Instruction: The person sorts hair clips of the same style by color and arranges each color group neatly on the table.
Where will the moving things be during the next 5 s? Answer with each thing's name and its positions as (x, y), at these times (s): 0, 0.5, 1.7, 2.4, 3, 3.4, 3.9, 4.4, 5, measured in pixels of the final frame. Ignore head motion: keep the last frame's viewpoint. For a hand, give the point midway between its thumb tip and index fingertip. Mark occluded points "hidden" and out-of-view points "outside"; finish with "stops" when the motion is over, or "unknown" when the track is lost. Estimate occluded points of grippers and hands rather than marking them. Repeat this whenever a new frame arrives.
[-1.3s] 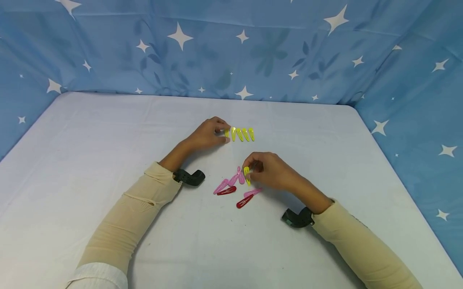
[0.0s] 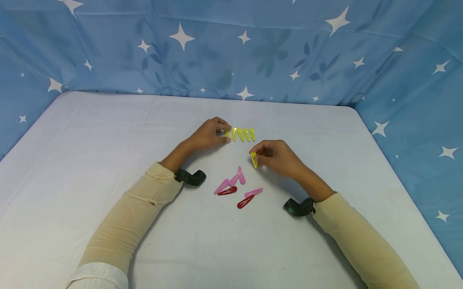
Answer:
yellow hair clip: (254, 160) (261, 150) (260, 135) stops
right hand: (256, 157) (263, 147) (263, 131) (262, 130) (263, 130) (263, 129) (265, 128) (266, 131) (260, 152)

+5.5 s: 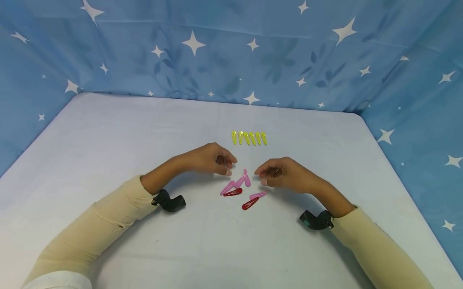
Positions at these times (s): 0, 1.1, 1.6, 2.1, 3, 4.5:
pink hair clip: (228, 188) (228, 188) (228, 188) (229, 179) (235, 158) (233, 154)
pink hair clip: (258, 195) (254, 191) (256, 187) (258, 183) (250, 161) (242, 153)
left hand: (236, 169) (233, 189) (234, 189) (236, 176) (240, 153) (236, 149)
right hand: (263, 180) (257, 194) (257, 189) (259, 182) (254, 156) (246, 150)

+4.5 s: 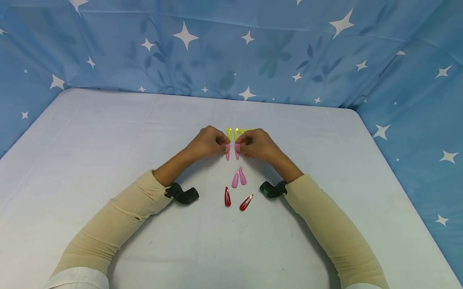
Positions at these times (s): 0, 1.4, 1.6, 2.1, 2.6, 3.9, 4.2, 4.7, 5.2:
pink hair clip: (242, 177) (242, 177) (242, 177) (243, 176) (242, 175) (247, 158) (247, 154) stops
right hand: (241, 147) (249, 160) (247, 165) (243, 175) (245, 175) (249, 154) (250, 150) stops

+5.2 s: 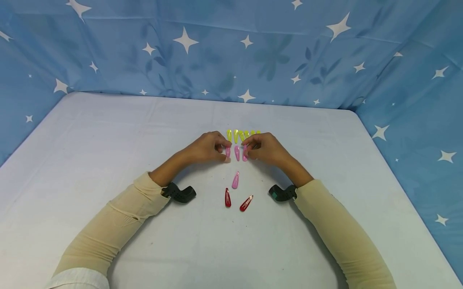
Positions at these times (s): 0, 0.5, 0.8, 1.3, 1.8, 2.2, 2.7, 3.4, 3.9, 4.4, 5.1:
pink hair clip: (236, 181) (236, 181) (236, 181) (236, 181) (236, 181) (236, 181) (236, 182) (235, 181) (234, 180) (237, 175) (239, 171)
right hand: (248, 150) (249, 148) (249, 146) (252, 145) (252, 153) (246, 164) (240, 175) (238, 180) (235, 179) (237, 171) (240, 167)

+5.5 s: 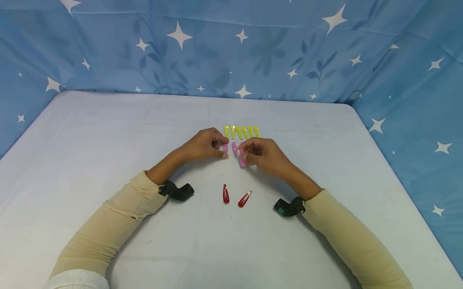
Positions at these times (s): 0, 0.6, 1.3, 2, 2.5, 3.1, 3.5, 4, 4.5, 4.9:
pink hair clip: (243, 158) (248, 151) stops
left hand: (231, 149) (231, 149) (231, 149) (231, 149) (231, 149) (232, 147) (232, 149) (233, 176) (233, 189) (234, 193)
right hand: (245, 154) (252, 147) (253, 145) (254, 146) (254, 143) (254, 142) (258, 145) (252, 169) (247, 193) (247, 197)

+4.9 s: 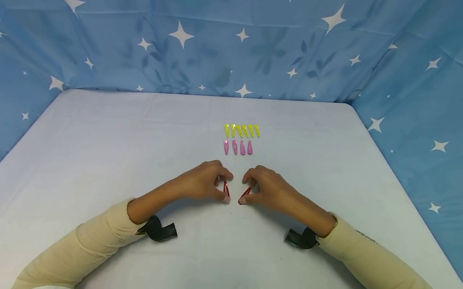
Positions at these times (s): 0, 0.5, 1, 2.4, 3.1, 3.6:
red hair clip: (226, 190) (226, 188) (226, 186) (224, 169) stops
red hair clip: (245, 196) (247, 192) (247, 189) (244, 168) (238, 166) (238, 167)
left hand: (234, 190) (232, 192) (232, 191) (231, 166) stops
right hand: (247, 194) (247, 193) (250, 192) (245, 165) (242, 163) (243, 162)

